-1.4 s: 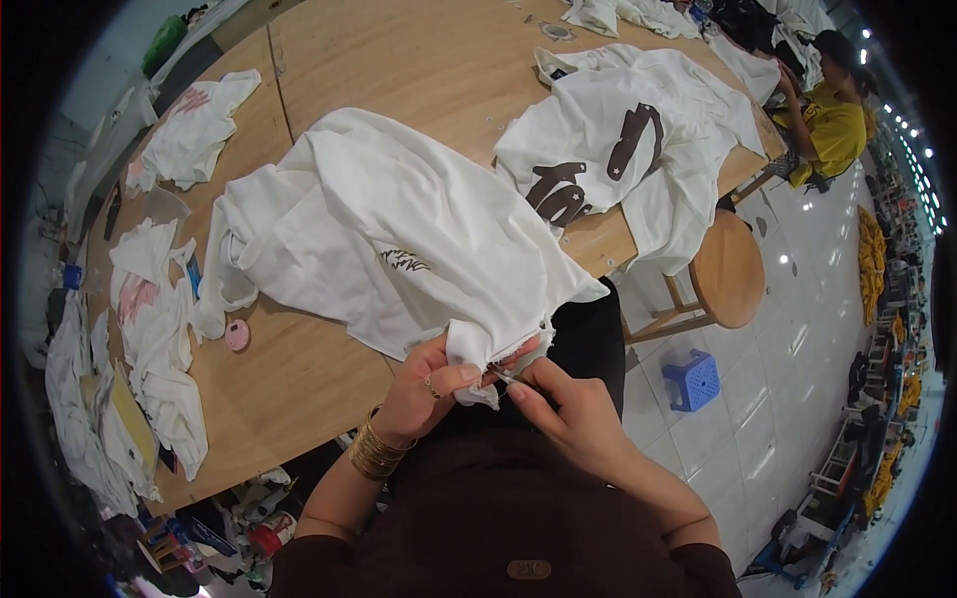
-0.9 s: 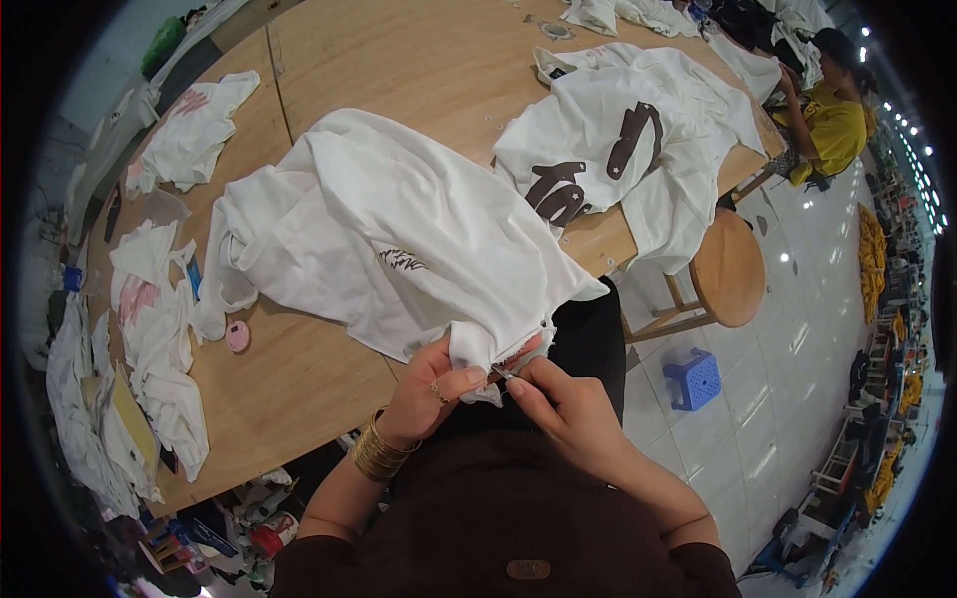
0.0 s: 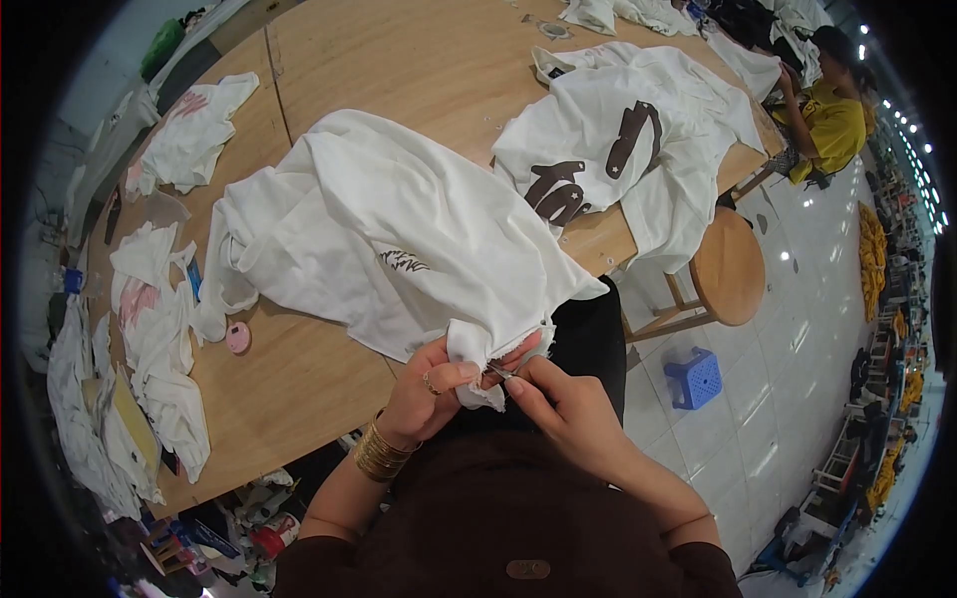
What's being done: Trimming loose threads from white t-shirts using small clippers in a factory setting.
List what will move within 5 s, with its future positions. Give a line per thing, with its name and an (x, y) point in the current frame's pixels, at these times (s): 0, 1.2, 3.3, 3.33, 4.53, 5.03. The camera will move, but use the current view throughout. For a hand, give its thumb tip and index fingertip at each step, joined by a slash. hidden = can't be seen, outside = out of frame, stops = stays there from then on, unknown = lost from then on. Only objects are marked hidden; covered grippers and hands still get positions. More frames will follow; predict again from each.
small blue-handled thread clippers: (508, 375) (551, 342) (534, 374) stops
left hand: (465, 369)/(494, 341) (465, 340)/(499, 336) (503, 366)/(498, 359) (503, 366)/(496, 360) (504, 369)/(503, 351) (509, 366)/(497, 364)
right hand: (510, 387)/(524, 384) (514, 354)/(515, 340) (547, 378)/(534, 402) (547, 379)/(534, 403) (544, 382)/(547, 376) (543, 381)/(546, 374)

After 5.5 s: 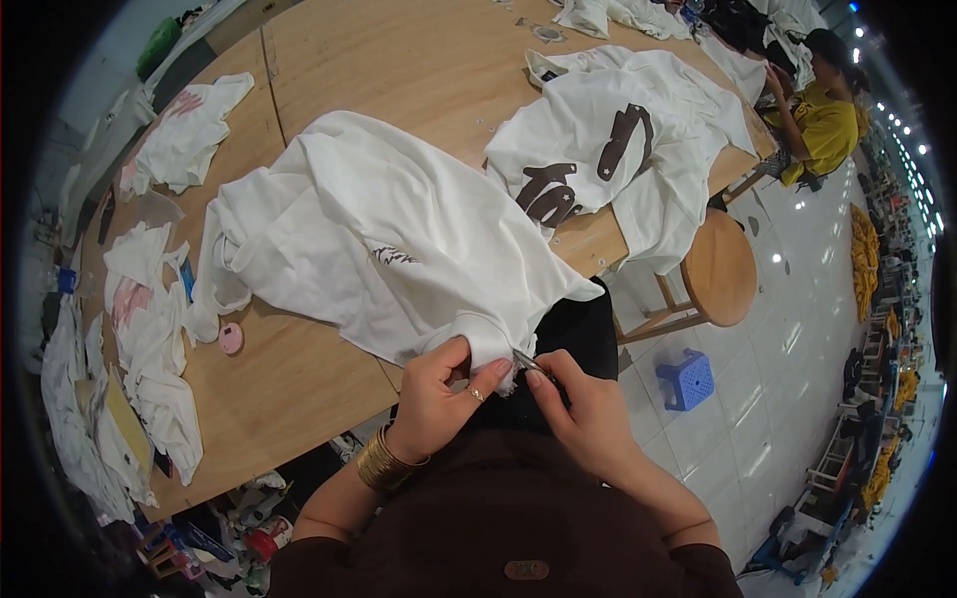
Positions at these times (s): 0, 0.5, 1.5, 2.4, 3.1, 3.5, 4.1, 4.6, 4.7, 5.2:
small blue-handled thread clippers: (532, 365) (529, 359) (525, 352) (520, 343) (525, 354) (527, 354) (527, 354) (527, 350) (543, 356) (528, 352)
left hand: (500, 365)/(491, 364) (502, 367)/(487, 365) (502, 361)/(500, 342) (504, 361)/(496, 348) (501, 356)/(496, 346) (501, 356)/(498, 345) (502, 360)/(497, 338) (505, 360)/(500, 348) (506, 361)/(505, 349) (501, 363)/(494, 348)
right hand: (533, 378)/(539, 370) (529, 375)/(538, 365) (524, 366)/(531, 359) (523, 355)/(528, 347) (533, 364)/(530, 369) (535, 363)/(530, 374) (533, 367)/(535, 367) (536, 359)/(536, 363) (546, 353)/(543, 363) (533, 368)/(539, 368)

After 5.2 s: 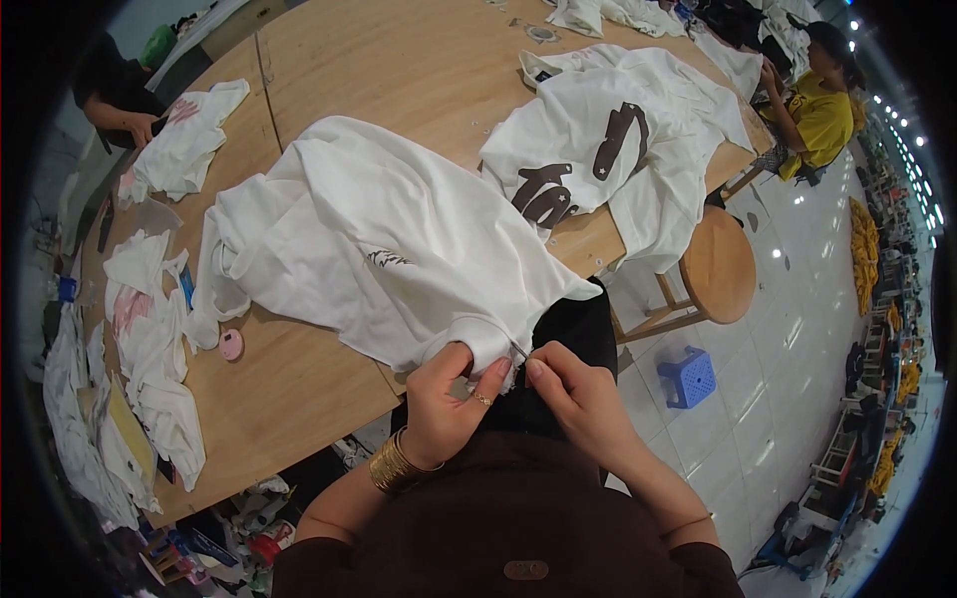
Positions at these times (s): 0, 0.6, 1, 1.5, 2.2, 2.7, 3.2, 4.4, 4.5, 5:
white t-shirt with small black lettering: (392, 245) (390, 244) (390, 244) (392, 244) (311, 276) (279, 291) (314, 256) (397, 248) stops
small blue-handled thread clippers: (525, 354) (527, 346) (531, 363) (528, 357) (521, 324) (515, 298) hidden (573, 328) (574, 318) (546, 338)
left hand: (498, 365)/(491, 351) (506, 364)/(496, 358) (502, 365)/(498, 346) (505, 367)/(500, 343) (524, 331)/(516, 327) (487, 332)/(499, 307) (509, 330)/(514, 319) (494, 352)/(499, 339) (492, 353)/(497, 334) (474, 343)/(491, 311)
right hand: (530, 370)/(536, 370) (533, 353)/(533, 357) (537, 368)/(536, 375) (538, 368)/(532, 372) (544, 318)/(546, 311) (509, 302)/(521, 313) (544, 332)/(536, 328) (541, 332)/(555, 312) (542, 332)/(552, 318) (560, 361)/(545, 366)

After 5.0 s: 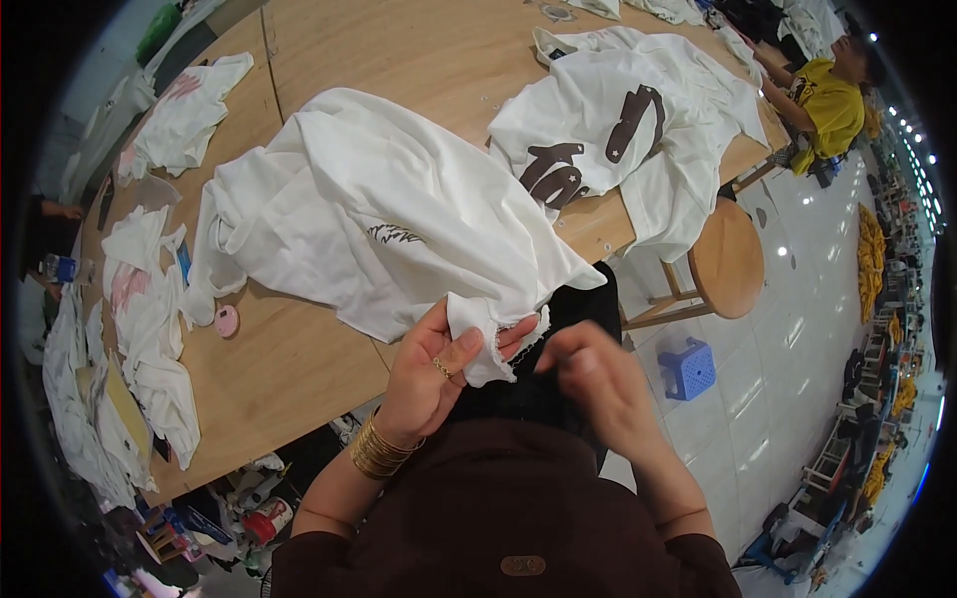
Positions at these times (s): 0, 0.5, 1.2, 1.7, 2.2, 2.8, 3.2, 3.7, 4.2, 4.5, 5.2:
white t-shirt with small black lettering: (395, 220) (394, 217) (390, 216) (388, 217) (388, 217) (388, 217) (389, 216) (390, 218) (348, 215) (368, 201) (346, 203)
small blue-handled thread clippers: (553, 323) (520, 343) (527, 346) (522, 350) (518, 349) (519, 345) (527, 341) (521, 351) (633, 283) (626, 302) (475, 326)
left hand: (478, 325)/(497, 293) (482, 331)/(502, 297) (482, 341)/(500, 302) (480, 345)/(496, 307) (487, 351)/(495, 316) (485, 351)/(496, 312) (483, 347)/(500, 307) (483, 352)/(497, 312) (464, 292)/(472, 258) (444, 251)/(436, 236) (186, 429)/(178, 441)
right hand: (567, 349)/(551, 354) (536, 339)/(521, 375) (537, 340)/(529, 373) (531, 357)/(534, 367) (524, 358)/(534, 361) (524, 350)/(524, 365) (533, 347)/(531, 350) (529, 356)/(524, 356) (606, 314)/(607, 325) (597, 304)/(587, 317) (458, 334)/(476, 336)

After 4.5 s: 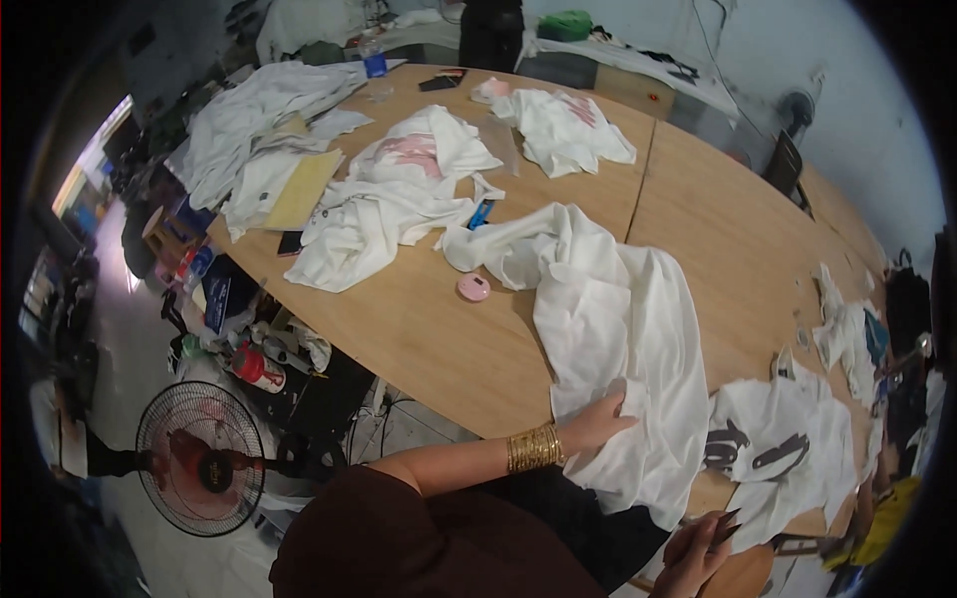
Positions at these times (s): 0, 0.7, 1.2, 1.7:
small blue-handled thread clippers: (724, 528) (641, 479) (619, 465) (617, 472)
left hand: (634, 420)/(634, 406) (305, 262)/(288, 255) (302, 253)/(271, 245) (298, 275)/(296, 280)
right hand: (712, 518)/(698, 522) (631, 475)/(632, 484) (614, 462)/(619, 469) (607, 469)/(610, 476)

